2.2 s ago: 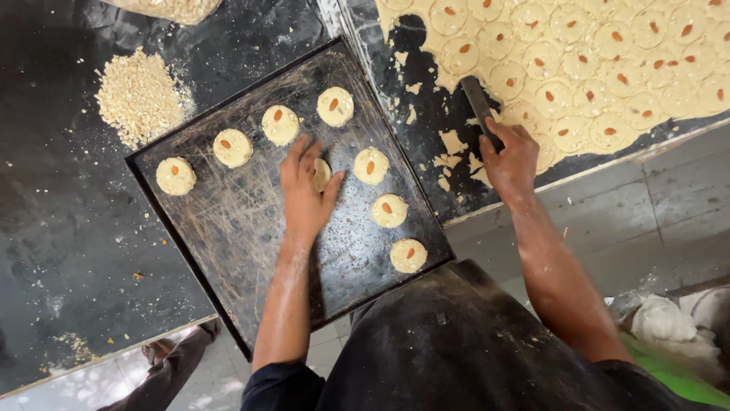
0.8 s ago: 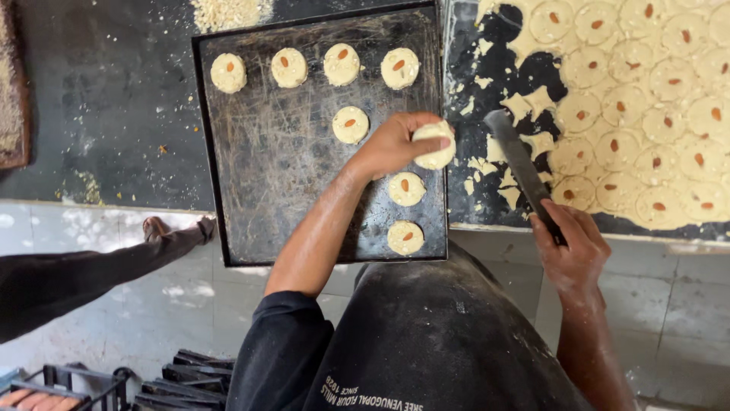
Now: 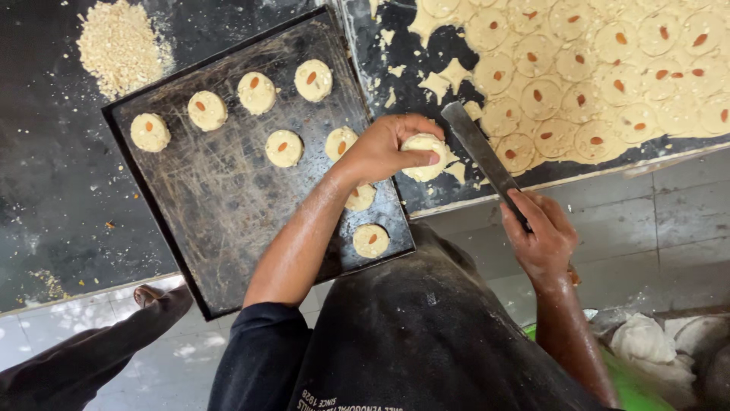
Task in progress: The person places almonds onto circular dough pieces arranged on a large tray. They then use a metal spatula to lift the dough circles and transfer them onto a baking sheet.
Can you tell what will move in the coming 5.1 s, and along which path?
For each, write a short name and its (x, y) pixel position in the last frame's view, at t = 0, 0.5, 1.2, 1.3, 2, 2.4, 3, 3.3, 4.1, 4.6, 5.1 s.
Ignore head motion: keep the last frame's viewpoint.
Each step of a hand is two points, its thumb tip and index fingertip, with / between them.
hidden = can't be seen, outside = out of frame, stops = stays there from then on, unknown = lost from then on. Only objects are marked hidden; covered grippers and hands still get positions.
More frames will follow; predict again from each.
long metal spatula with wooden handle: (510, 192) (479, 171) (440, 116) (432, 103) (422, 62) (460, 149) (535, 188) (531, 188) (464, 194) (477, 135) (465, 102)
almond-topped dough circle: (423, 156) (258, 151) (234, 153) stops
almond-topped dough circle: hidden hidden hidden hidden outside (401, 65) (413, 115) (418, 111) (195, 168) (188, 171) (184, 175)
left hand: (435, 161)/(438, 139) (256, 138)/(259, 132) (252, 160)/(228, 132) (252, 162)/(230, 134) (255, 153)/(231, 129) (367, 113)/(363, 89) (428, 114)/(427, 97) (428, 107)/(431, 90) (180, 146)/(191, 154) (206, 174)/(174, 155) (206, 170)/(165, 152)
right hand: (507, 203)/(517, 190) (478, 188)/(487, 169) (440, 134)/(446, 110) (431, 121)/(437, 98) (411, 61)/(418, 41) (453, 154)/(459, 133) (526, 197)/(535, 180) (526, 201)/(535, 184) (458, 196)/(463, 180) (465, 134)/(475, 115) (455, 94)/(463, 78)

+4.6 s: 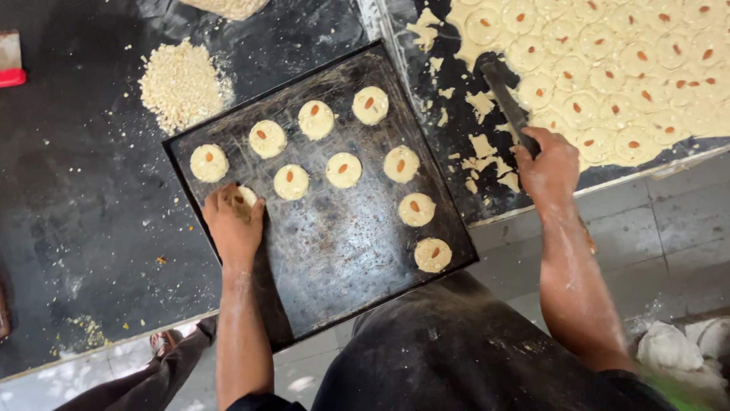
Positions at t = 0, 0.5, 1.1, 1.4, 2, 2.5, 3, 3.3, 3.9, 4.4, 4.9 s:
long metal spatula with wooden handle: (530, 145) (512, 118) (527, 119) (560, 165) (594, 164) (579, 204) (551, 241) (620, 268) (601, 255) (611, 230) (628, 182)
almond-topped dough circle: (482, 26) (482, 26) (483, 34) (479, 104) (465, 127) (377, 200) (358, 215) stops
almond-topped dough circle: hidden hidden hidden hidden hidden (566, 170) (566, 170) (566, 170) (572, 167) (555, 167) (482, 166)
left hand: (261, 203)/(232, 185) (268, 197)/(231, 181) (441, 134)/(428, 115) (463, 102)/(449, 89) (476, 118)/(473, 101) (374, 184)/(376, 177) (376, 229)/(356, 198) (379, 231)/(366, 202) (489, 225)/(478, 195) (530, 169)/(523, 152) (489, 162)/(478, 147)
right hand: (518, 145)/(527, 128) (502, 111)/(509, 96) (520, 124)/(526, 109) (550, 167)/(556, 149) (587, 174)/(596, 151) (572, 216)/(586, 194) (544, 252)/(558, 232) (612, 279)/(625, 263) (594, 258)/(602, 242) (605, 233)/(611, 218) (605, 182)/(610, 165)

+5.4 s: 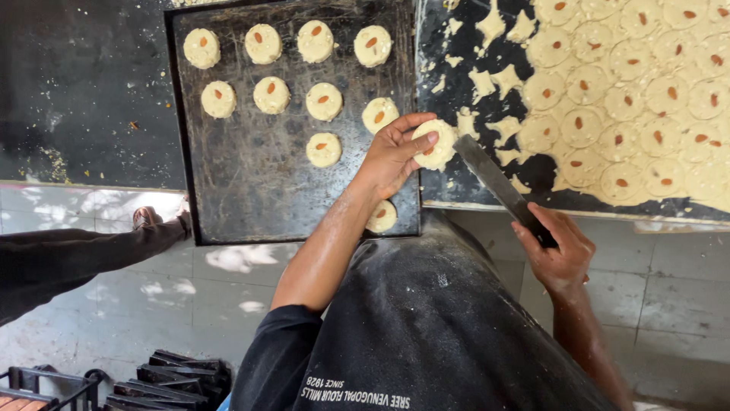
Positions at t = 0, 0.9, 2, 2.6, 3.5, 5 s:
long metal spatula with wooden handle: (520, 209) (498, 224) (553, 269) (548, 236) (572, 205) (548, 208)
almond-topped dough circle: (433, 144) (328, 205) stops
almond-topped dough circle: hidden hidden (537, 133) (534, 145) (412, 136) (270, 145)
almond-topped dough circle: hidden hidden hidden (581, 128) (581, 128) (540, 100)
left hand: (432, 137)/(435, 119) (334, 207)/(335, 190) (333, 202)/(329, 182) (446, 197)/(447, 177) (418, 130)/(415, 121) (439, 152)/(440, 132)
right hand: (515, 221)/(533, 202) (490, 237)/(507, 222) (545, 264)/(557, 251) (540, 234)/(552, 222) (562, 211)/(581, 192) (539, 199)/(555, 187)

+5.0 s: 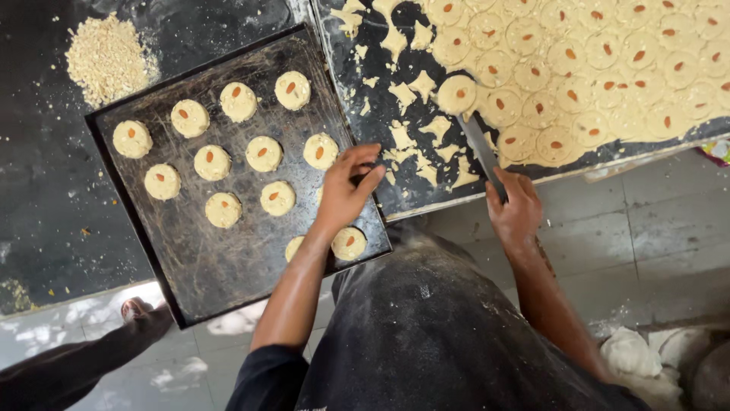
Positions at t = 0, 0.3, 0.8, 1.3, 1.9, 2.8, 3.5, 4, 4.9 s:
long metal spatula with wooden handle: (498, 188) (510, 185) (514, 194) (495, 186) (460, 214) (476, 203) (479, 124) (483, 148) (504, 170)
almond-topped dough circle: (457, 95) (456, 99) (411, 140) (202, 212) (181, 219) (175, 222) (182, 220) stops
almond-topped dough circle: (494, 69) (494, 69) (494, 69) (494, 69) (494, 69) (494, 69) (494, 69) (442, 74) (446, 105)
left hand: (381, 170)/(377, 151) (421, 122)/(414, 107) (418, 134)/(416, 117) (191, 191)/(204, 194) (153, 232)/(138, 213) (185, 226)/(183, 217) (404, 160)/(404, 137) (400, 116)/(394, 98) (439, 103)/(423, 86)
right hand: (488, 183)/(498, 168) (501, 187)/(511, 172) (507, 201)/(515, 181) (491, 196)/(502, 180) (455, 220)/(461, 206) (463, 202)/(473, 182) (470, 124)/(480, 107) (476, 154)/(485, 136) (501, 185)/(509, 165)

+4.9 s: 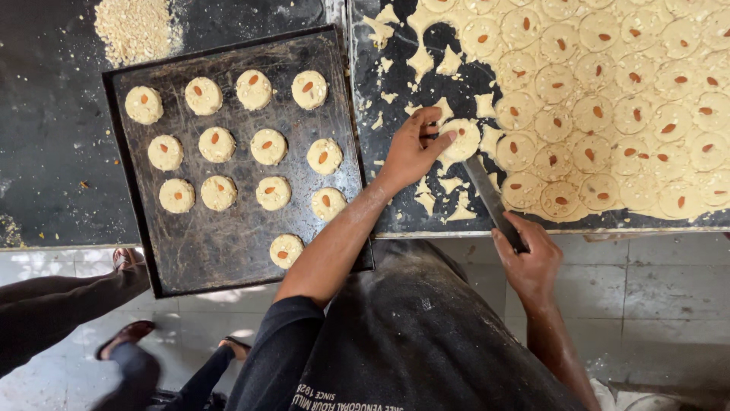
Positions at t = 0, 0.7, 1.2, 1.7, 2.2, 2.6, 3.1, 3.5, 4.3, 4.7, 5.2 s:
long metal spatula with wooden handle: (502, 217) (475, 245) (434, 254) (500, 165) (491, 136) (491, 196) (527, 201) (521, 211) (467, 220) (435, 247) (430, 264)
almond-topped dough circle: (459, 139) (282, 226) (236, 255) stops
almond-topped dough circle: (480, 38) (480, 38) (480, 38) (480, 38) (476, 40) (429, 116) (400, 129) (407, 129) (205, 241) (190, 262) (189, 258)
left hand: (452, 135)/(440, 114) (260, 203)/(278, 208) (236, 243)/(230, 236) (292, 239)/(279, 212) (339, 213)/(332, 191) (397, 143)/(392, 120) (415, 131)/(415, 111) (414, 122)/(418, 105) (200, 224)/(208, 226) (197, 245)/(190, 244) (207, 266)/(190, 243)
right hand: (496, 231)/(509, 213) (465, 251)/(476, 234) (423, 254)/(434, 236) (490, 161)/(502, 145) (482, 132)/(495, 115) (480, 198)/(489, 178) (517, 209)/(525, 192) (513, 218)/(518, 204) (465, 229)/(471, 218) (430, 251)/(434, 236) (424, 268)/(430, 253)

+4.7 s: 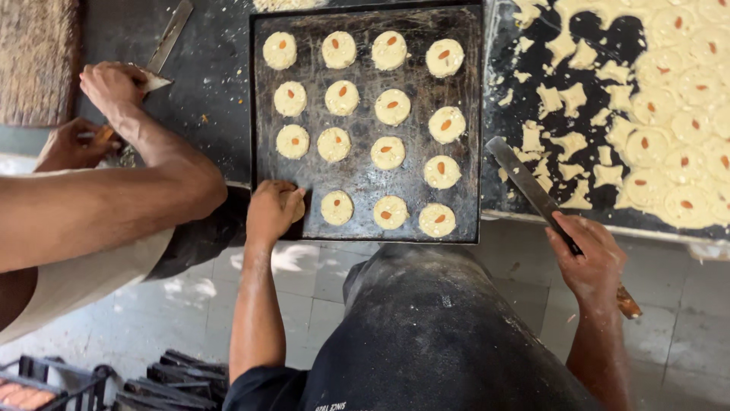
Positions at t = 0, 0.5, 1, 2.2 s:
long metal spatula with wooden handle: (559, 225) (553, 241) (576, 221) (510, 193)
left hand: (302, 191)/(292, 190) (304, 214)/(294, 188) (367, 219)/(347, 194) (326, 359)/(297, 354)
right hand: (551, 229)/(562, 213) (543, 245)/(556, 229) (585, 216)/(574, 197) (514, 211)/(512, 184)

